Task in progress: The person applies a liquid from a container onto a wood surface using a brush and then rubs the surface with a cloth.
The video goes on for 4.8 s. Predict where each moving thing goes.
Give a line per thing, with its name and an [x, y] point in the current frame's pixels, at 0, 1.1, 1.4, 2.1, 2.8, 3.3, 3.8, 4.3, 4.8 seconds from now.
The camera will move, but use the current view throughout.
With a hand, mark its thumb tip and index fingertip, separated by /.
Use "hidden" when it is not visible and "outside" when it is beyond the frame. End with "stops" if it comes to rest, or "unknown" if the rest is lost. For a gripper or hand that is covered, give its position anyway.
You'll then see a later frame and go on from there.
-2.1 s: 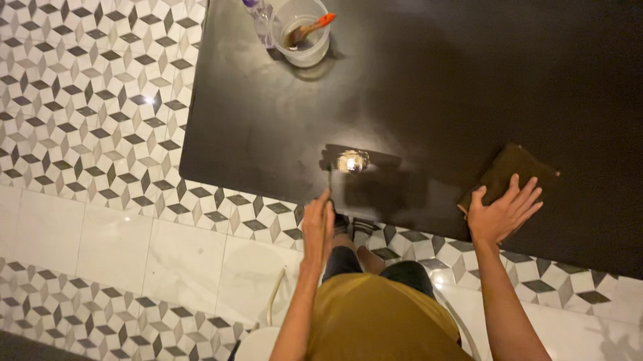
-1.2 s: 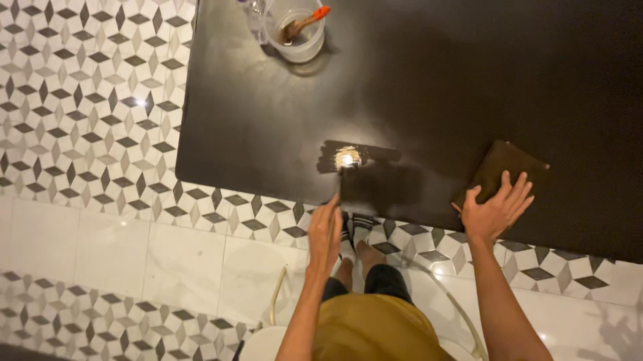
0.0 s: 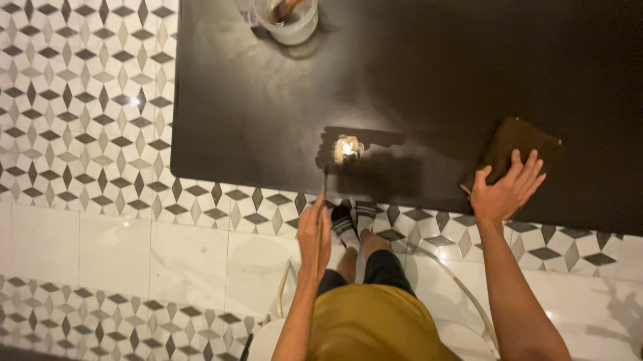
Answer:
thin wooden-handled toothbrush with dark bristles: [320, 213] [330, 223] [323, 222] [334, 229] [336, 231] [330, 205] [331, 193] [323, 183] [320, 176]
left hand: [324, 211]/[322, 195] [333, 219]/[332, 204] [326, 220]/[325, 204] [337, 228]/[337, 211] [338, 228]/[338, 212] [333, 205]/[332, 187] [334, 194]/[331, 178] [325, 181]/[322, 163] [322, 175]/[320, 160]

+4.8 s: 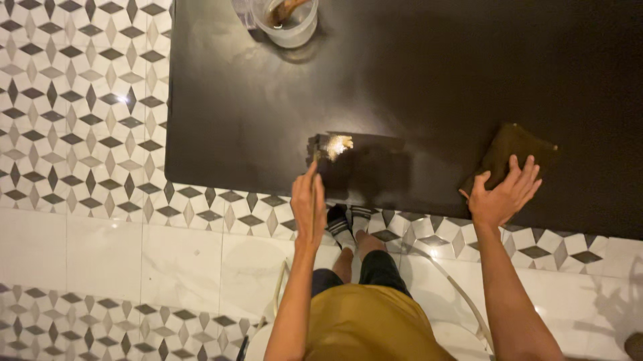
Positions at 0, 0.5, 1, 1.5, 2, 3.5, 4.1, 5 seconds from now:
thin wooden-handled toothbrush with dark bristles: [314, 178] [329, 174] [358, 173] [338, 169] [331, 168] [394, 183] [403, 197] [373, 202]
left hand: [317, 177]/[314, 163] [332, 174]/[330, 156] [363, 173]/[360, 156] [342, 170]/[337, 153] [334, 167]/[331, 150] [400, 184]/[399, 165] [409, 195]/[410, 179] [376, 202]/[373, 185]

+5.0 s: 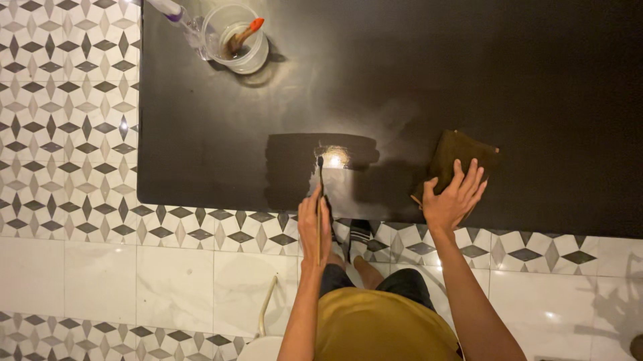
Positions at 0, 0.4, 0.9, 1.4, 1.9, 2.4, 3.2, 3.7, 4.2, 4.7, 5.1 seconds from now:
thin wooden-handled toothbrush with dark bristles: [320, 203] [366, 207] [336, 209] [314, 214] [355, 218] [341, 221] [343, 228] [307, 237] [337, 234] [342, 239] [301, 246]
left hand: [322, 202]/[319, 186] [370, 209]/[369, 191] [342, 207]/[339, 190] [317, 212]/[312, 199] [358, 222]/[357, 204] [345, 224]/[343, 207] [348, 230]/[345, 213] [310, 231]/[306, 216] [340, 236]/[339, 223] [346, 239]/[343, 224] [303, 240]/[301, 226]

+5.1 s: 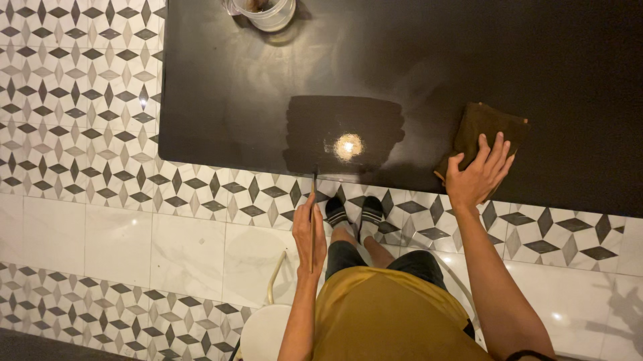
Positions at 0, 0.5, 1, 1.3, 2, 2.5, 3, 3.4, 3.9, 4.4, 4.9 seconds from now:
thin wooden-handled toothbrush with dark bristles: [312, 215] [332, 216] [363, 217] [335, 214] [351, 206] [363, 200] [379, 195] [402, 195] [403, 184] [401, 170] [402, 160]
left hand: [315, 209]/[313, 195] [335, 213]/[334, 198] [367, 220]/[368, 204] [339, 212]/[337, 196] [354, 207]/[354, 193] [366, 201]/[365, 182] [382, 198]/[382, 178] [405, 198]/[407, 181] [405, 186]/[406, 168] [405, 171]/[406, 153] [406, 162]/[407, 144]

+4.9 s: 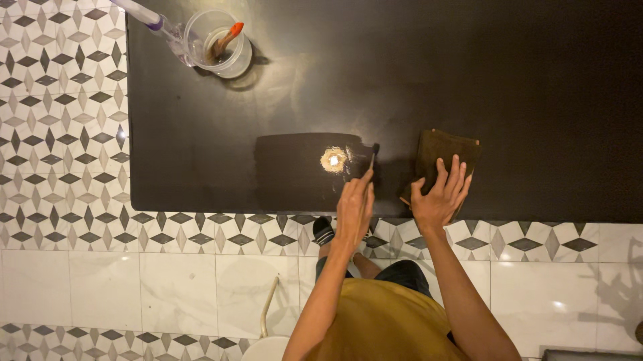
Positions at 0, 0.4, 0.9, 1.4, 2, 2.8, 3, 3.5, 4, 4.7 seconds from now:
thin wooden-handled toothbrush with dark bristles: [366, 187] [367, 181] [352, 176] [318, 171] [296, 171] [256, 171] [273, 169] [261, 181] [257, 192] [253, 206]
left hand: [370, 188]/[369, 171] [371, 182]/[371, 167] [357, 175]/[353, 157] [320, 169]/[317, 154] [299, 167]/[294, 152] [258, 166]/[255, 152] [278, 166]/[275, 152] [265, 174]/[263, 160] [260, 189]/[257, 171] [256, 205]/[252, 187]
right hand: [423, 180]/[440, 161] [423, 182]/[440, 162] [425, 182]/[441, 163] [424, 182]/[441, 163] [424, 182]/[440, 162] [403, 189]/[423, 174] [404, 188]/[426, 174] [406, 188]/[426, 173] stops

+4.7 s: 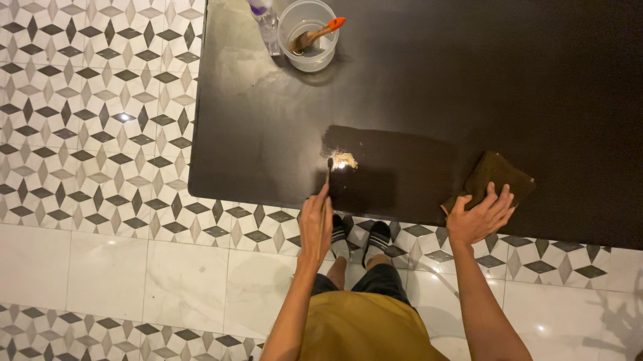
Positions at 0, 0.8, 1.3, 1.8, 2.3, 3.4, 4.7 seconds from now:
thin wooden-handled toothbrush with dark bristles: [325, 202] [318, 221] [332, 238] [330, 245] [340, 248] [343, 208] [373, 210]
left hand: [327, 201]/[325, 183] [321, 220]/[320, 202] [336, 235]/[334, 218] [333, 242]/[332, 226] [344, 240]/[344, 225] [347, 210]/[346, 191] [379, 210]/[383, 191]

